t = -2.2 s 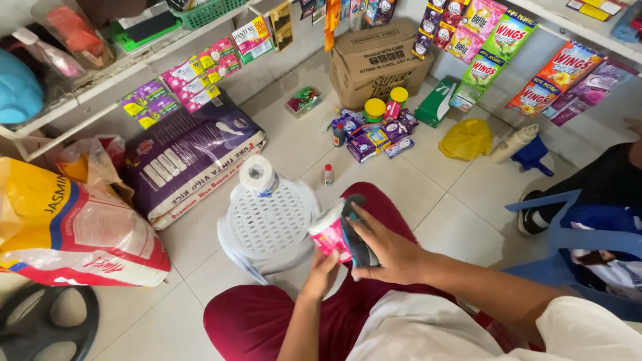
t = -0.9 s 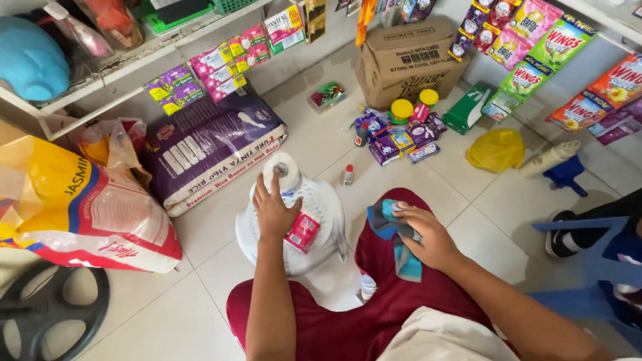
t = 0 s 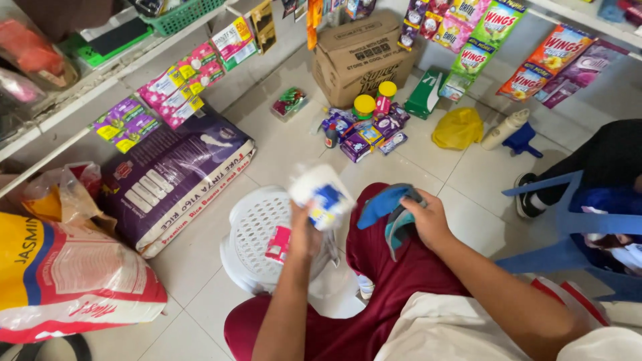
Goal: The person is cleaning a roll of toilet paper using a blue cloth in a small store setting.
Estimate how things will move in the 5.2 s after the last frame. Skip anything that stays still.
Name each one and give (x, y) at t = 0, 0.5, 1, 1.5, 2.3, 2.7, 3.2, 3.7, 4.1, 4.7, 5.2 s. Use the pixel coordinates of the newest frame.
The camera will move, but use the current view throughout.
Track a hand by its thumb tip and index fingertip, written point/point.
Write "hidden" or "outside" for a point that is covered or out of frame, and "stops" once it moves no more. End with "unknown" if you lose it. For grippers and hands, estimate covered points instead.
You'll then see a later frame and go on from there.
wrapped toilet paper roll with blue label: (321, 197) (397, 233) (373, 257) (389, 265) (385, 254) (385, 253) (394, 265) (388, 261) (371, 249) (392, 247) (355, 237)
blue and grey cloth: (392, 212) (402, 210) (374, 240) (374, 229) (389, 223) (387, 232) (379, 234) (376, 224) (361, 230) (411, 217) (355, 224)
left hand: (312, 201)/(298, 189) (386, 233)/(371, 206) (389, 274)/(360, 228) (381, 275)/(369, 241) (387, 278)/(371, 237) (388, 274)/(369, 231) (394, 282)/(375, 233) (391, 277)/(368, 226) (378, 268)/(357, 229) (390, 270)/(373, 226) (355, 252)/(341, 227)
right hand: (400, 204)/(400, 200) (410, 235)/(402, 204) (383, 259)/(375, 235) (398, 246)/(377, 226) (385, 245)/(394, 236) (380, 253)/(392, 248) (375, 257)/(384, 247) (370, 252)/(379, 241) (372, 260)/(368, 240) (419, 221)/(430, 201) (380, 259)/(361, 231)

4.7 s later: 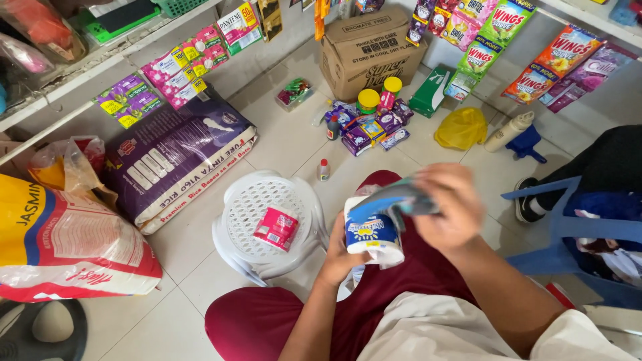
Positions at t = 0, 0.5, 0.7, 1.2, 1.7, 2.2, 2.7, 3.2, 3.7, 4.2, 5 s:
wrapped toilet paper roll with blue label: (372, 231) (339, 221) (340, 222) (342, 229) (339, 230) (341, 229) (347, 230) stops
blue and grey cloth: (392, 202) (339, 208) (338, 211) (339, 220) (342, 217) (340, 203) (342, 218) (374, 183) (342, 199) (352, 192) (368, 220)
left hand: (374, 258)/(361, 214) (342, 239)/(330, 215) (345, 251)/(330, 221) (349, 262)/(335, 224) (345, 274)/(333, 238) (339, 296)/(330, 262) (348, 257)/(340, 229) (350, 250)/(344, 225) (350, 247)/(340, 220) (354, 248)/(341, 216) (351, 253)/(342, 218)
right hand: (400, 206)/(412, 187) (361, 243)/(344, 215) (367, 241)/(343, 215) (345, 254)/(331, 227) (355, 262)/(336, 219) (355, 227)/(343, 205) (359, 229)/(350, 187) (392, 187)/(385, 169) (365, 217)/(352, 214) (371, 215)/(358, 206) (363, 237)/(362, 226)

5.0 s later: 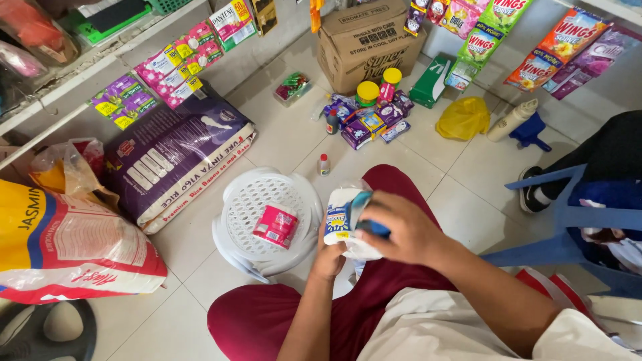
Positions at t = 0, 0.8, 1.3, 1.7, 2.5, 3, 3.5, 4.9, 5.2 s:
blue and grey cloth: (367, 215) (366, 223) (375, 208) (371, 215) (373, 213) (371, 211) (368, 226) (378, 206) (369, 217)
left hand: (352, 248)/(342, 213) (351, 250)/(343, 212) (355, 249)/(348, 213) (353, 253)/(342, 212) (358, 260)/(349, 212) (358, 251)/(348, 208) (353, 246)/(343, 207) (355, 240)/(346, 204) (352, 244)/(345, 213)
right hand: (362, 233)/(361, 221) (356, 236)/(357, 228) (365, 213)/(365, 205) (362, 225)/(362, 217) (361, 228)/(363, 217) (360, 228)/(362, 215) (361, 243)/(360, 229) (367, 219)/(365, 207) (358, 250)/(361, 215)

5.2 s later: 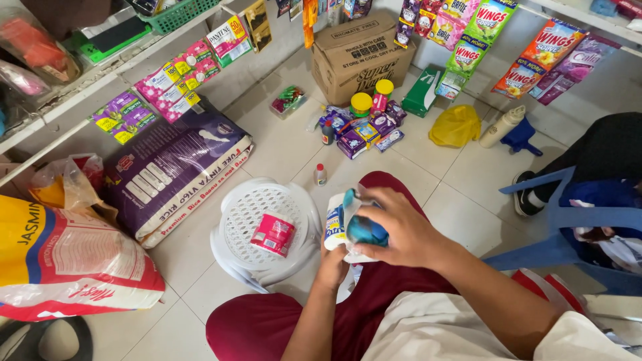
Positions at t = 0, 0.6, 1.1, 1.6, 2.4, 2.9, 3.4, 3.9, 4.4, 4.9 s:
wrapped toilet paper roll with blue label: (348, 227) (360, 243) (350, 243) (340, 234) (340, 229) (342, 228) (339, 224) (347, 221) (339, 221) (341, 227)
blue and grey cloth: (363, 223) (367, 238) (354, 221) (353, 217) (365, 211) (370, 212) (367, 222) (374, 215) (367, 224) (372, 212)
left hand: (350, 252)/(342, 221) (370, 270)/(348, 210) (345, 259)/(332, 207) (338, 253)/(323, 206) (333, 249)/(335, 223) (337, 251)/(336, 226) (339, 247)/(337, 223) (340, 249)/(328, 200) (354, 248)/(324, 201) (332, 246)/(325, 203)
right hand: (353, 255)/(356, 221) (377, 267)/(357, 226) (362, 240)/(361, 228) (366, 227)/(353, 220) (375, 230)/(351, 212) (367, 229)/(353, 203) (354, 258)/(349, 204) (361, 249)/(355, 199) (355, 264)/(350, 206) (364, 235)/(353, 208)

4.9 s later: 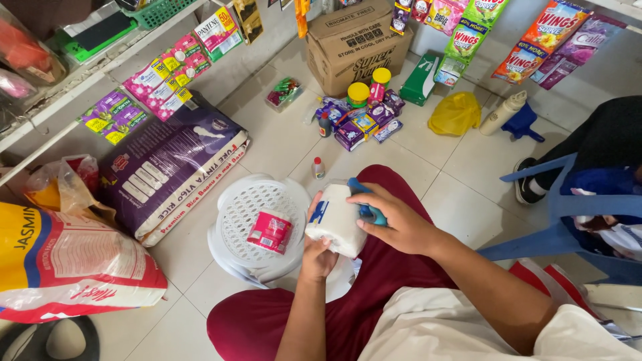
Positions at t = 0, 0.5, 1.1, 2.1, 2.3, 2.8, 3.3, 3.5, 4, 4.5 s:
wrapped toilet paper roll with blue label: (336, 220) (331, 220) (329, 217) (336, 224) (334, 218) (282, 233) (282, 246) (280, 238) (291, 249) (276, 256)
blue and grey cloth: (367, 204) (351, 219) (337, 217) (357, 200) (338, 221) (297, 208) (298, 217) (292, 236) (302, 219) (289, 248)
left hand: (328, 239)/(320, 196) (329, 228)/(327, 207) (321, 228)/(320, 212) (324, 228)/(326, 208) (325, 229)/(323, 207) (292, 239)/(259, 222) (279, 265)/(262, 249) (279, 257)/(269, 237) (290, 263)/(281, 249) (273, 267)/(269, 250)
right hand: (359, 227)/(347, 200) (343, 245)/(340, 201) (339, 246)/(324, 214) (353, 217)/(338, 201) (345, 246)/(330, 237) (305, 234)/(278, 207) (303, 244)/(292, 219) (310, 259)/(286, 239) (310, 245)/(289, 220) (302, 277)/(277, 254)

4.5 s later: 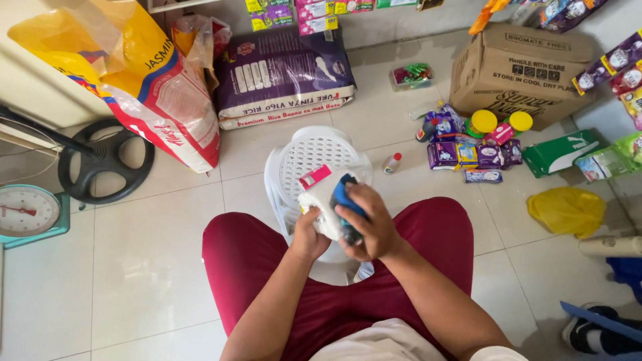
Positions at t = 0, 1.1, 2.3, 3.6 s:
wrapped toilet paper roll with blue label: (328, 204) (340, 199) (341, 198) (342, 184)
blue and grey cloth: (348, 207) (367, 194) (361, 198) (338, 204)
left hand: (320, 210)/(326, 195) (335, 201)/(342, 192) (332, 197)/(343, 195) (333, 191)/(341, 194)
right hand: (340, 236)/(336, 203) (356, 220)/(353, 192) (353, 218)/(347, 206) (337, 221)/(329, 218)

